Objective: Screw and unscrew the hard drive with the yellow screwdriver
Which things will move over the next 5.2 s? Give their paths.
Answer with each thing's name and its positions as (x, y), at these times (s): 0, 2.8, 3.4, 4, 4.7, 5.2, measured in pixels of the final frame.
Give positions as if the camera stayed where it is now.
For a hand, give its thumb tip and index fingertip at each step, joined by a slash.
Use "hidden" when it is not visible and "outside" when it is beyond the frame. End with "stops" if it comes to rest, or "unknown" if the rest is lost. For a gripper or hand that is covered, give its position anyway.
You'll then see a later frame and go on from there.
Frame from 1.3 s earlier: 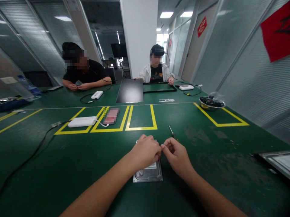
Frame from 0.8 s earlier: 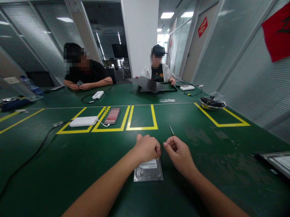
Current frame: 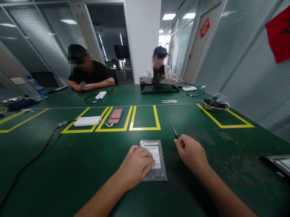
yellow and black screwdriver: (177, 137) (180, 137) (184, 140) (177, 145) stops
left hand: (153, 164)/(156, 166) (143, 163)/(152, 162) (162, 170)/(162, 164) (154, 165)/(160, 165) (159, 167)/(161, 164) (159, 169)/(160, 166)
right hand: (176, 140)/(180, 146) (176, 139)/(176, 133) (187, 138)/(192, 127) (178, 146)/(185, 134) stops

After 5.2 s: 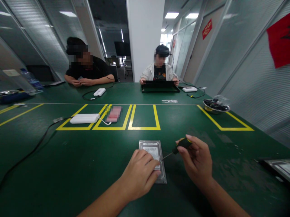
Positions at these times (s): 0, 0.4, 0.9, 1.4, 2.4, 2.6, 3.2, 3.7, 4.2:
yellow and black screwdriver: (178, 148) (179, 147) (184, 144) (189, 136) (186, 139) (187, 139) (186, 139) (194, 140) (181, 143)
silver hard drive: (154, 157) (154, 157) (154, 157) (159, 172) (159, 172) (159, 172) (159, 172) (160, 162) (158, 158)
left hand: (159, 171)/(159, 168) (159, 172)/(159, 169) (159, 171)/(159, 170) (167, 155)/(167, 157) (162, 158)/(163, 159) (163, 159)/(164, 160) (162, 157)/(163, 159) (162, 168)/(164, 162) (163, 171)/(164, 163)
right hand: (180, 149)/(187, 137) (180, 147)/(187, 135) (189, 143)/(195, 133) (184, 140)/(178, 131) (180, 142)/(175, 133) (180, 142)/(174, 134) (179, 142)/(174, 133) (195, 136)/(194, 128) (185, 137)/(185, 133)

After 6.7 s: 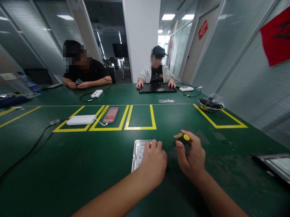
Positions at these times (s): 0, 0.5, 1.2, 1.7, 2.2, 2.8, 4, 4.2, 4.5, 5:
yellow and black screwdriver: (180, 141) (179, 142) (180, 142) (179, 141) (180, 142) (180, 142) (179, 143) (176, 145) (173, 145) (170, 146)
silver hard drive: (140, 159) (140, 159) (140, 159) (140, 159) (140, 159) (140, 159) (140, 159) (150, 159) (150, 157) (150, 157)
left hand: (163, 159)/(162, 155) (150, 152)/(151, 152) (154, 153)/(155, 155) (158, 155)/(159, 157) (157, 156)/(159, 158) (157, 158)/(157, 155) (153, 157)/(154, 154) (153, 162)/(156, 162) stops
right hand: (178, 142)/(182, 130) (177, 143)/(181, 131) (177, 143)/(181, 132) (177, 143)/(181, 132) (178, 144)/(181, 132) (177, 144)/(181, 133) (177, 144)/(182, 132) (175, 146)/(180, 134) (172, 147)/(176, 135) (170, 147)/(173, 135)

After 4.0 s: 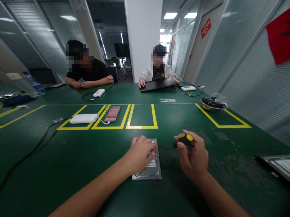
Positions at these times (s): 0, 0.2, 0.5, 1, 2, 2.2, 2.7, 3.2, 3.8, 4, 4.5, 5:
yellow and black screwdriver: (181, 142) (178, 144) (175, 144) (172, 145) (156, 138) (153, 137) (157, 138) (159, 144) (160, 140) stops
silver hard drive: (151, 164) (151, 157) (149, 154) (150, 154) (145, 156) (144, 156) (142, 153) stops
left hand: (154, 156)/(156, 153) (154, 161)/(157, 161) (154, 163)/(158, 161) (153, 162)/(159, 160) (152, 163)/(158, 160) (151, 164)/(159, 160) (153, 164)/(155, 162) (154, 165)/(155, 162) stops
right hand: (179, 142)/(184, 131) (176, 144)/(182, 133) (174, 145)/(178, 134) (171, 146)/(175, 134) (155, 140)/(152, 134) (153, 141)/(147, 130) (157, 136)/(151, 132) (160, 138)/(156, 136) (160, 138)/(157, 132) (162, 136)/(158, 131) (162, 139)/(157, 131) (161, 140)/(159, 132)

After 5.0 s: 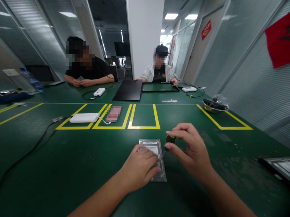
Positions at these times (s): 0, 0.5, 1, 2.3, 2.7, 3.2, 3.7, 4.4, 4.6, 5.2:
yellow and black screwdriver: (169, 142) (169, 144) (169, 143) (170, 144) (172, 143) (169, 142) (169, 143) (183, 128) (185, 127) (184, 140)
left hand: (160, 168)/(161, 164) (160, 169)/(161, 164) (160, 169)/(161, 164) (161, 172)/(160, 165) (161, 172)/(160, 165) (161, 172)/(160, 164) (161, 171)/(160, 165) (158, 188)/(162, 163) (159, 186)/(162, 163) (160, 181)/(162, 159)
right hand: (169, 142)/(167, 134) (170, 142)/(168, 135) (170, 143)/(167, 136) (170, 141)/(166, 134) (170, 139)/(166, 129) (172, 139)/(168, 132) (174, 140)/(167, 134) (183, 127)/(185, 121) (182, 128)/(184, 128) (186, 143)/(184, 141)

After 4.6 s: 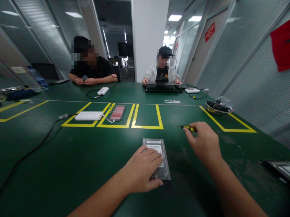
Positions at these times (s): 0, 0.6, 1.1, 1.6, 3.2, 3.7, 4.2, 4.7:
yellow and black screwdriver: (188, 128) (187, 141) (187, 142) (186, 142) (190, 148) stops
left hand: (163, 184)/(166, 162) (164, 179)/(166, 157) (164, 179)/(167, 156) (158, 156)/(154, 136) (137, 141)/(143, 137) stops
right hand: (187, 128)/(189, 128) (189, 144)/(188, 141) (190, 146)/(188, 142) (187, 145)/(188, 141) (232, 144)/(229, 147) (231, 144)/(229, 150) unknown

